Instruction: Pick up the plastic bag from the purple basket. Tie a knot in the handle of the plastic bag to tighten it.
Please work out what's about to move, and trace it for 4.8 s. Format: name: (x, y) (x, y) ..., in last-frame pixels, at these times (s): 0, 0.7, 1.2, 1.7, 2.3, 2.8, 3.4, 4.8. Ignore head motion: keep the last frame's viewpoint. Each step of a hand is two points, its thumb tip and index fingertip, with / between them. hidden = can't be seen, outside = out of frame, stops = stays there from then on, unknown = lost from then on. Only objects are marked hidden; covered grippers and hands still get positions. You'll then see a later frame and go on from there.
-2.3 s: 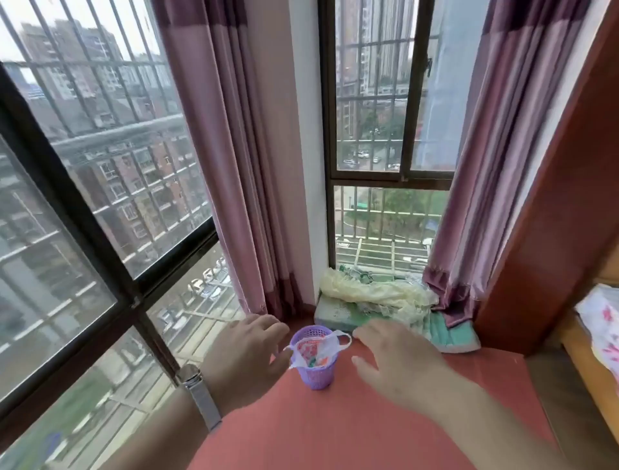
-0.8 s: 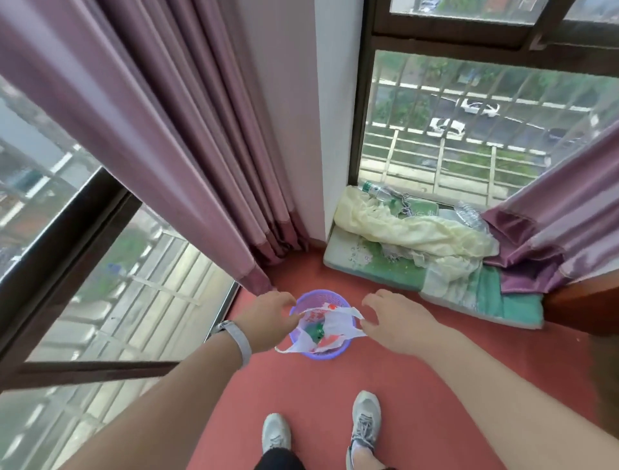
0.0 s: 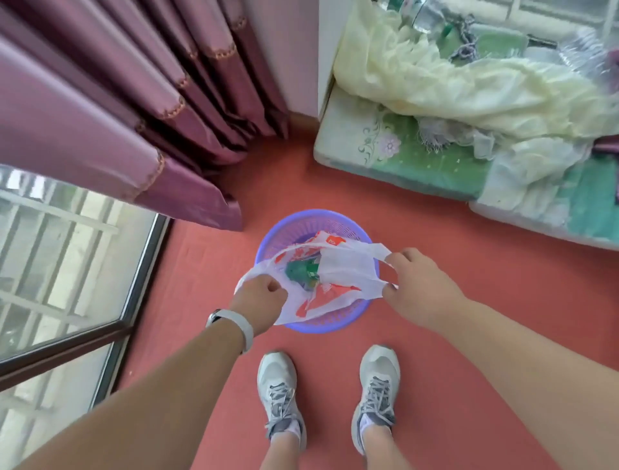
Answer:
white plastic bag with red print: (319, 275) (315, 281) (326, 274) (302, 275) (289, 272) hidden hidden hidden
left hand: (277, 292)/(274, 302) (263, 282)/(256, 294) (282, 268)/(278, 284) (283, 262)/(289, 271) (195, 215)/(214, 239) unknown
right hand: (388, 285)/(387, 262) (377, 285)/(368, 281) (359, 269)/(345, 267) (316, 290)/(299, 294) (337, 265)/(318, 304) unknown

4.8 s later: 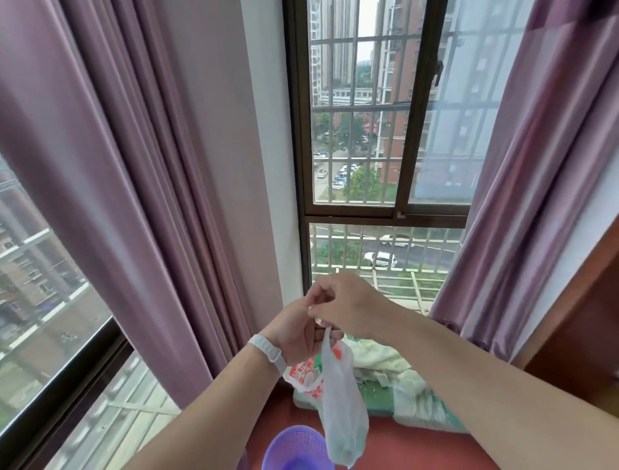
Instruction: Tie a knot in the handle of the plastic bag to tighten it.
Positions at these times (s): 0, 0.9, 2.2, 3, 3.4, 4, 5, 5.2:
white plastic bag with red print: (335, 392) (304, 370) (317, 346) (302, 356) (289, 357) (281, 363) (316, 354) (319, 361)
left hand: (335, 312)/(345, 314) (307, 297)/(313, 300) (300, 259)/(298, 261) (295, 271)/(298, 286) (292, 275)/(296, 286) (260, 277)/(267, 281) (256, 300)/(258, 304) (254, 304)/(257, 309)
right hand: (313, 310)/(309, 310) (310, 294)/(301, 298) (306, 272)/(306, 270) (320, 276)/(309, 278) (289, 278)/(292, 297) (295, 267)/(293, 276) (372, 294)/(368, 292) (380, 304)/(376, 301)

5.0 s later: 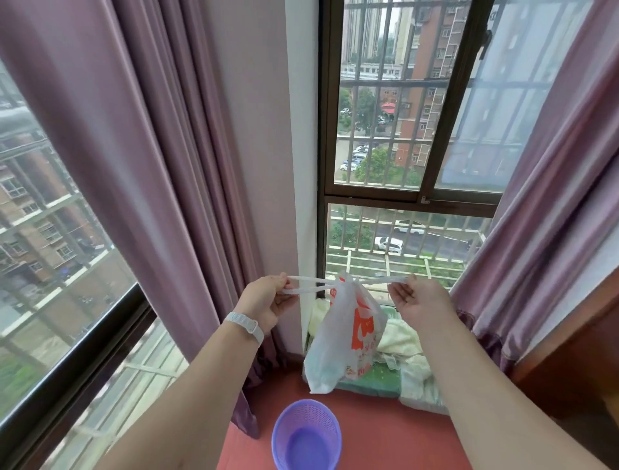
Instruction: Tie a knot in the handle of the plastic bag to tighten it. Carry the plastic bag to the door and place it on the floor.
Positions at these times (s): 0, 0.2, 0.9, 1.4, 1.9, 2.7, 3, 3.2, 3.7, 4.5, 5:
white plastic bag with red print: (344, 336) (346, 343) (350, 338) (359, 368) (330, 379) (361, 383) outside outside hidden hidden hidden
left hand: (285, 278)/(288, 283) (282, 282)/(286, 287) (323, 241)/(327, 247) (353, 253)/(361, 263) (354, 274)/(361, 288) (431, 271)/(436, 294) outside outside unknown
right hand: (403, 279)/(400, 277) (411, 290)/(408, 287) (375, 251)/(375, 258) (353, 246)/(357, 257) (360, 272)/(359, 283) (384, 364)/(389, 346) (515, 443)/(512, 398) outside unknown

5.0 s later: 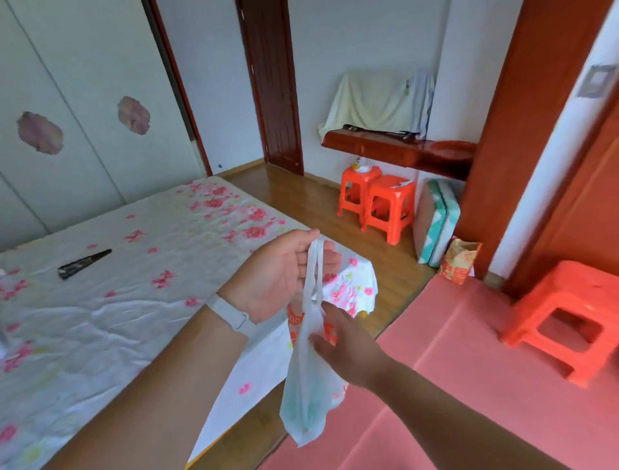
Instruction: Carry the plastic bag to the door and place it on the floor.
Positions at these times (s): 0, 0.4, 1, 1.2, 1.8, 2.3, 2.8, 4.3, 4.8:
white plastic bag with red print: (309, 380) (415, 278) (421, 209) (409, 186) (410, 157) (423, 129) (400, 125) (329, 104) (314, 108)
left hand: (315, 236)/(336, 250) (427, 178)/(433, 195) (440, 137)/(449, 149) (430, 125)/(441, 137) (426, 103)/(432, 115) (428, 84)/(432, 93) (402, 82)/(407, 92) (326, 78)/(330, 81) (310, 83)/(315, 86)
right hand: (313, 334)/(313, 304) (407, 263)/(408, 240) (418, 204)/(423, 194) (411, 186)/(417, 185) (410, 154)/(415, 149) (417, 132)/(416, 125) (397, 125)/(398, 120) (324, 108)/(323, 106) (310, 110)/(309, 109)

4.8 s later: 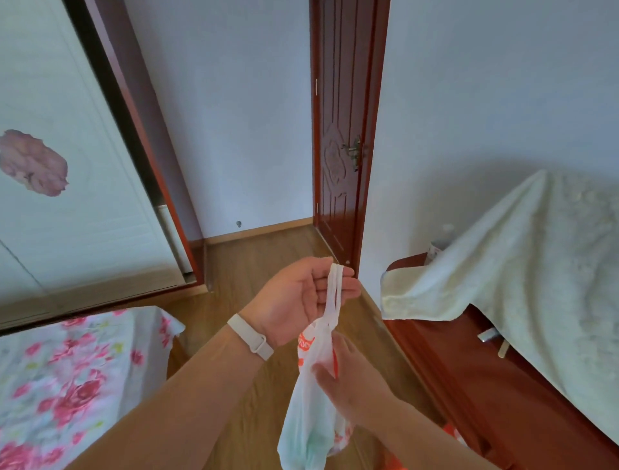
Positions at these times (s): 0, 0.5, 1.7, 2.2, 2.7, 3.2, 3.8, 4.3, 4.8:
white plastic bag with red print: (311, 405) (273, 260) (302, 180) (305, 172) (315, 175) (330, 186) (350, 229) (353, 258) (352, 240)
left hand: (330, 265)/(356, 279) (294, 186)/(311, 198) (315, 134)/(323, 141) (326, 138)/(331, 146) (337, 139)/(340, 147) (350, 161)/(351, 168) (354, 225)/(353, 231) (352, 253)/(350, 256) (349, 235)/(349, 235)
right hand: (311, 360)/(321, 331) (284, 261)/(293, 248) (306, 185)/(313, 176) (319, 177)/(327, 178) (327, 179)/(339, 178) (339, 194)/(349, 195) (350, 227)/(359, 228) (348, 243)/(357, 242) (347, 233)/(356, 233)

